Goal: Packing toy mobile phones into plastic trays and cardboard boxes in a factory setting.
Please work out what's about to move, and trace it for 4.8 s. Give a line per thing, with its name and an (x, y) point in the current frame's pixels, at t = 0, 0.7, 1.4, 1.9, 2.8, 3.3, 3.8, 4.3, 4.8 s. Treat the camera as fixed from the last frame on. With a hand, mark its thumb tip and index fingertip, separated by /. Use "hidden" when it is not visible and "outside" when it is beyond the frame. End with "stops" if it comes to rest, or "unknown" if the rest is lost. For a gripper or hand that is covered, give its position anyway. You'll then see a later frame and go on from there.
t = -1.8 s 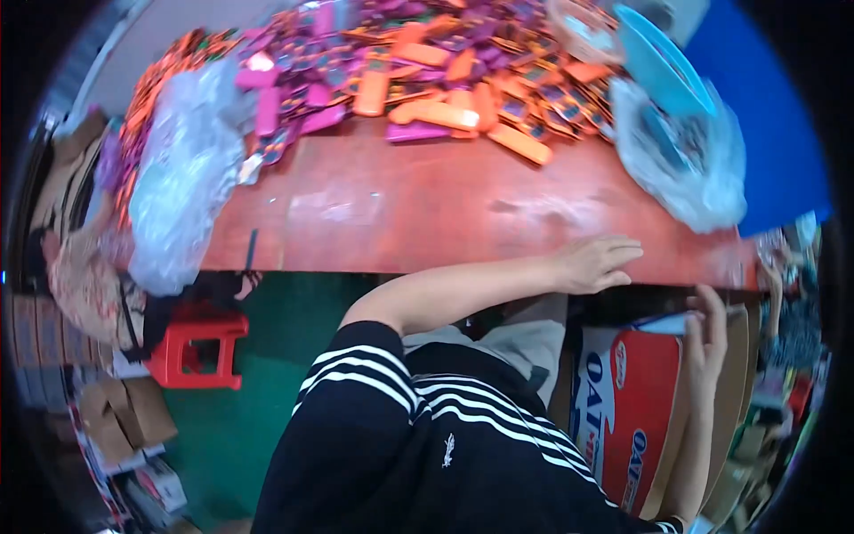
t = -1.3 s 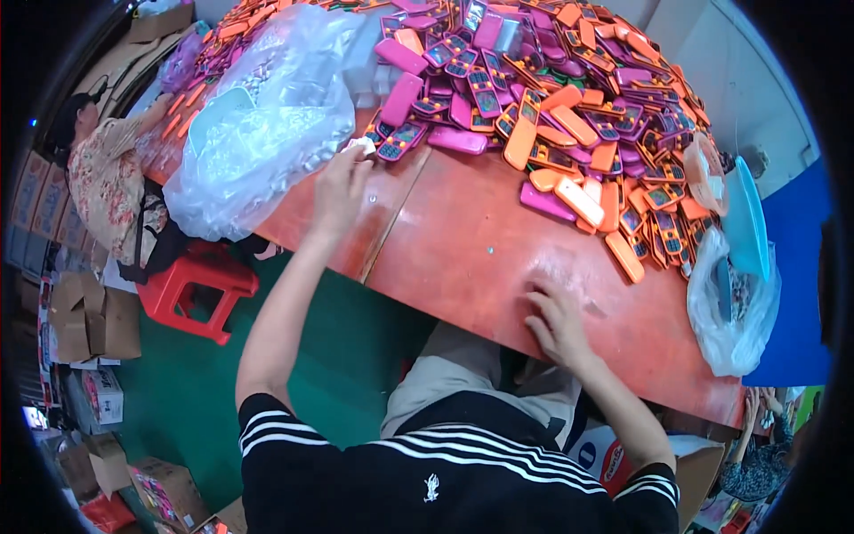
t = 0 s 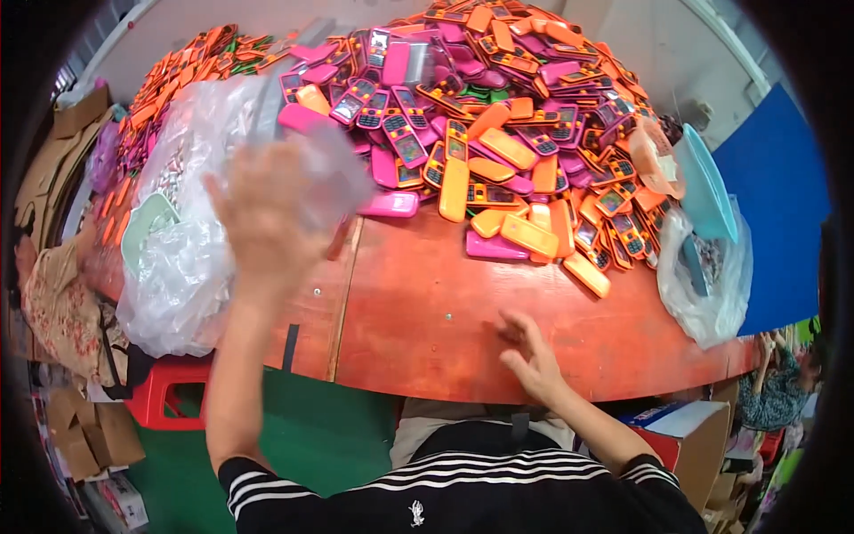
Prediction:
small stack of clear plastic trays: (324, 174) (451, 281) (408, 212) (409, 214) (397, 207) (398, 215) (396, 205) (388, 204) (449, 233)
thick stack of clear plastic trays: (418, 61) (418, 61) (428, 55) (401, 57) (423, 58) (367, 13) (318, 44) stops
left hand: (323, 210)/(303, 142) (443, 331)/(451, 266) (376, 225)/(423, 197) (385, 226)/(425, 203) (364, 221)/(404, 193) (366, 224)/(408, 198) (362, 222)/(410, 192) (354, 220)/(408, 182) (405, 268)/(461, 209)
right hand: (497, 361)/(504, 317) (496, 320)/(477, 349) (404, 80)/(439, 51) (388, 74)/(438, 45) (420, 73)/(473, 43) (376, 25)/outside (320, 65)/(360, 12) (405, 143)/(407, 130) (449, 318)/(471, 293)

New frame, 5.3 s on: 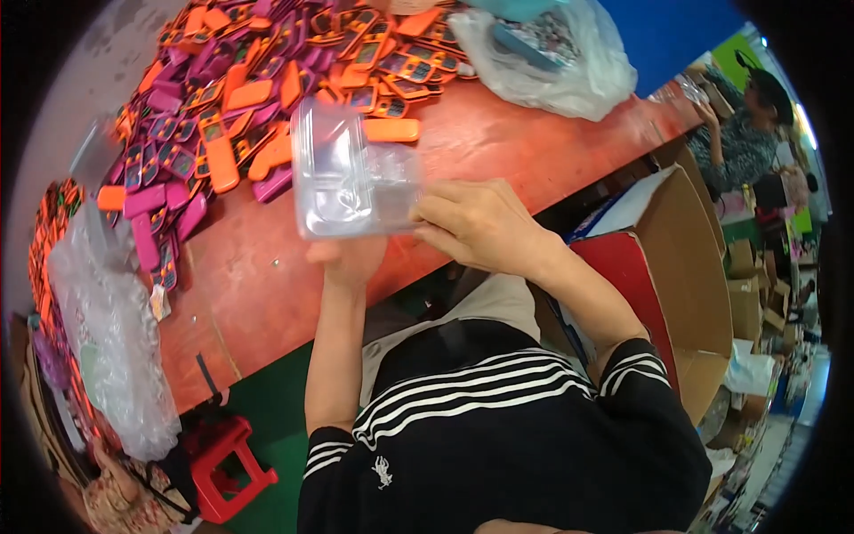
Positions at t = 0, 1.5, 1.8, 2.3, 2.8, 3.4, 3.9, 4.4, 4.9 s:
small stack of clear plastic trays: (344, 174) (383, 204) (416, 204) (547, 168) (575, 156) (600, 151) (581, 143) (561, 64) (569, 129)
clear plastic tray: hidden (461, 162) (565, 157) (635, 122) stops
left hand: (312, 259)/(355, 153) (394, 228)/(376, 198) (419, 235)/(397, 201) (541, 174)/(527, 153) (585, 164)/(557, 141) (614, 168)/(585, 145) (591, 145)/(574, 128) (581, 72)/(555, 56) (579, 136)/(559, 115)
right hand: (424, 232)/(428, 219) (509, 187)/(514, 196) (579, 179)/(588, 189) (650, 145)/(650, 149) (637, 140)/(641, 140) (611, 184)/(604, 187) (650, 151)/(648, 157) (619, 151)/(622, 150) (590, 169)/(589, 161)

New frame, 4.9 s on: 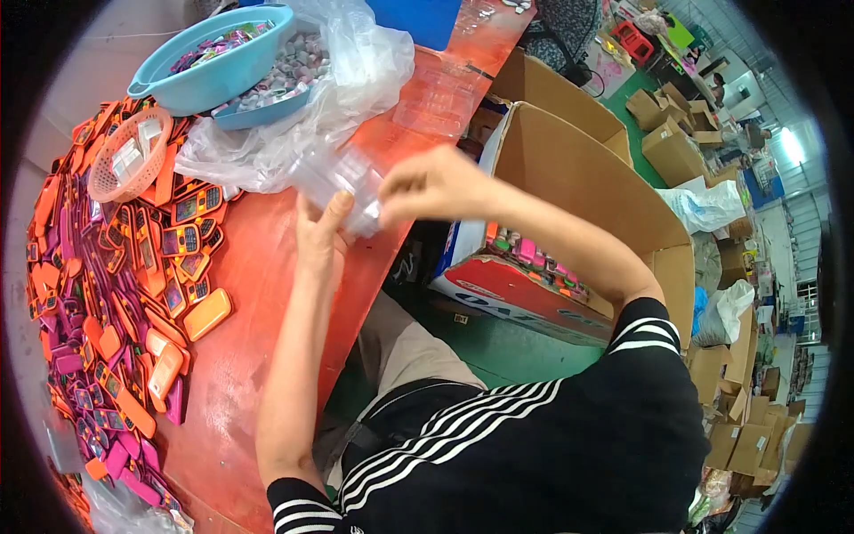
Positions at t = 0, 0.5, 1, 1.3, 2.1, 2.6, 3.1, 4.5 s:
small stack of clear plastic trays: (340, 184) (331, 239) (310, 281) (304, 303) (278, 368) (263, 399) (255, 422) (249, 491)
clear plastic tray: hidden hidden hidden hidden hidden (309, 335) (323, 246) (323, 246)
left hand: (348, 192)/(327, 169) (343, 248)/(317, 216) (314, 300)/(288, 261) (318, 325)/(289, 279) (286, 393)/(260, 350) (276, 418)/(244, 380) (263, 450)/(239, 402) (269, 510)/(240, 475)
right hand: (386, 217)/(386, 200) (384, 243)/(390, 246) (374, 215)/(396, 201) (348, 350)/(356, 337) (319, 333)/(324, 305) (295, 401)/(308, 398) (296, 414)/(295, 387) (281, 504)/(288, 498)

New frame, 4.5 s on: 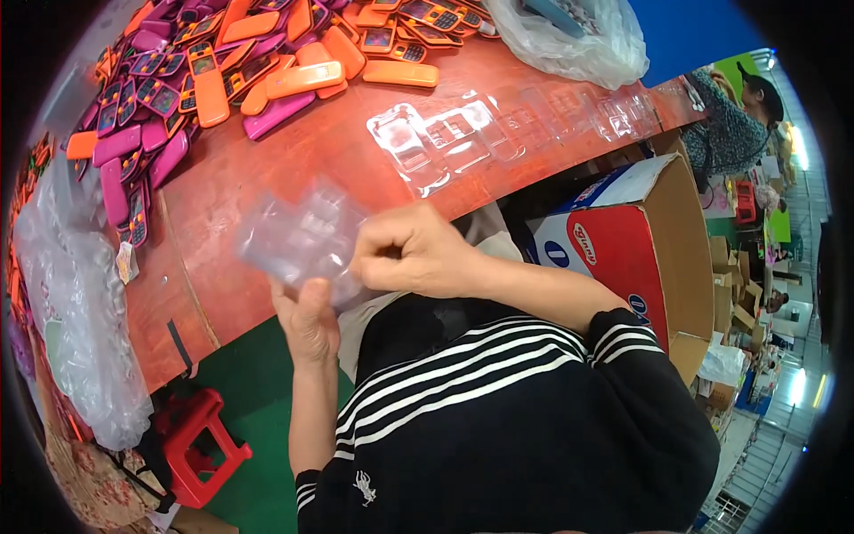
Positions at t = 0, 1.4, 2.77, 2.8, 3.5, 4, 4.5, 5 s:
small stack of clear plastic trays: (304, 243) (197, 360) (197, 417) (195, 414) (196, 442) (193, 436) (132, 242) (265, 54)
clear plastic tray: (327, 234) (271, 246) (213, 268) stops
left hand: (315, 280)/(281, 233) (202, 390)/(178, 351) (201, 452)/(182, 404) (201, 450)/(182, 401) (202, 469)/(187, 436) (202, 477)/(187, 443) (113, 282)/(115, 245) (232, 58)/(225, 60)
right hand: (354, 276)/(366, 275) (251, 309)/(263, 303) (192, 375)/(202, 354) (195, 396)/(206, 370) (162, 396)/(167, 388) (169, 377)/(180, 355) (271, 130)/(238, 84) (284, 70)/(262, 52)

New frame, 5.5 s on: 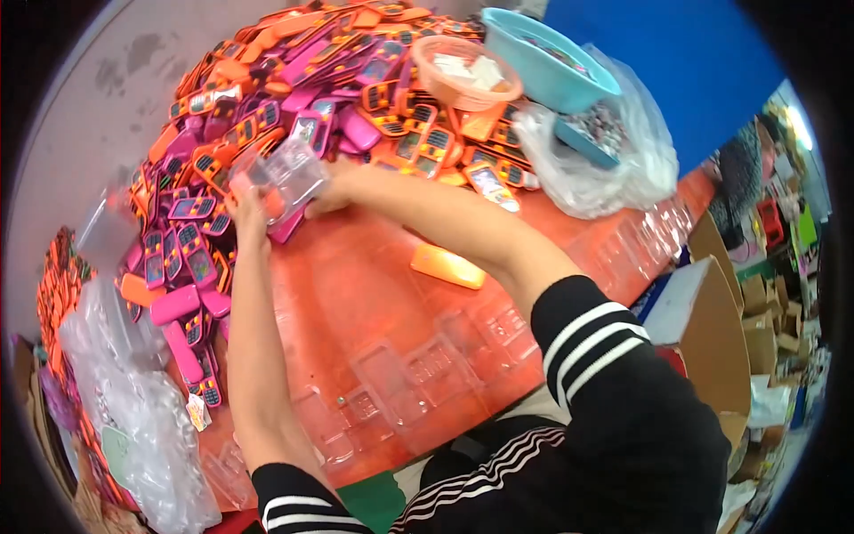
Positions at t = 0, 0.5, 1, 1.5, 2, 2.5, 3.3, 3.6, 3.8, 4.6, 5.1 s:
small stack of clear plastic trays: (280, 180) (410, 235) (414, 161) (343, 112) (319, 173) (265, 435) (304, 498) (292, 517) (293, 522) (276, 512) (268, 522)
left hand: (256, 185)/(242, 187) (377, 240)/(386, 242) (388, 170)/(398, 171) (328, 120)/(339, 126) (285, 196)/(305, 188) (225, 466)/(231, 427) outside/(273, 497) outside/(276, 510) outside/(274, 514) outside/(274, 498) outside/(253, 512)
right hand: (309, 220)/(293, 191) (471, 220)/(453, 174) (432, 209)/(409, 161) (376, 176)/(359, 135) (407, 169)/(375, 152) (353, 274)/(318, 266) (219, 372)/(179, 375) (187, 373)/(173, 377) (181, 364)/(159, 380) outside/(328, 523) (250, 481)/(261, 474)

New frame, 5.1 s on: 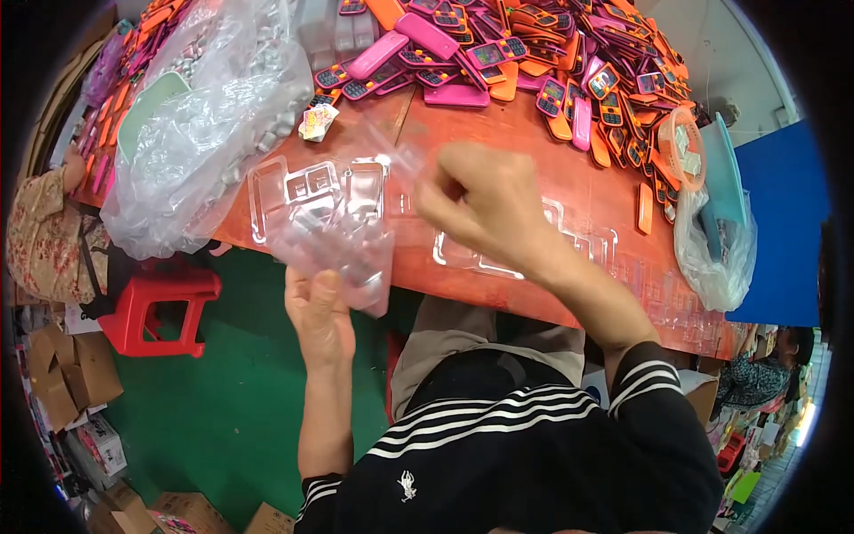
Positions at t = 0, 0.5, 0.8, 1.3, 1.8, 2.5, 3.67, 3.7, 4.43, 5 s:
small stack of clear plastic trays: (334, 254) (352, 280) (396, 241) (406, 261) (457, 248) (508, 246) (564, 244) (560, 243) (534, 254) (545, 256)
clear plastic tray: (383, 150) (381, 133) (410, 131) stops
clear plastic tray: hidden hidden hidden (486, 150) (515, 154) stops
clear plastic tray: hidden hidden hidden hidden hidden (571, 178) (593, 186) stops
orange toy phone: (645, 208) (645, 208) (645, 208) (645, 208) (645, 208) (645, 208) (638, 105) (626, 110) (578, 175) (587, 179)
left hand: (326, 273)/(313, 236) (335, 313)/(338, 257) (406, 287)/(378, 228) (407, 295)/(383, 238) (463, 279)/(432, 225) (504, 260)/(476, 214) (569, 261)/(532, 216) (566, 261)/(528, 215) (538, 274)/(504, 224) (554, 270)/(520, 224)
right hand: (426, 183)/(448, 187) (381, 133)/(408, 137) (422, 317)/(422, 295) (503, 170)/(518, 172) (488, 287)/(486, 269) (564, 184)/(578, 194) (631, 120)/(636, 98) (624, 127)/(630, 98) (593, 169)/(579, 151) (603, 219)/(601, 197)

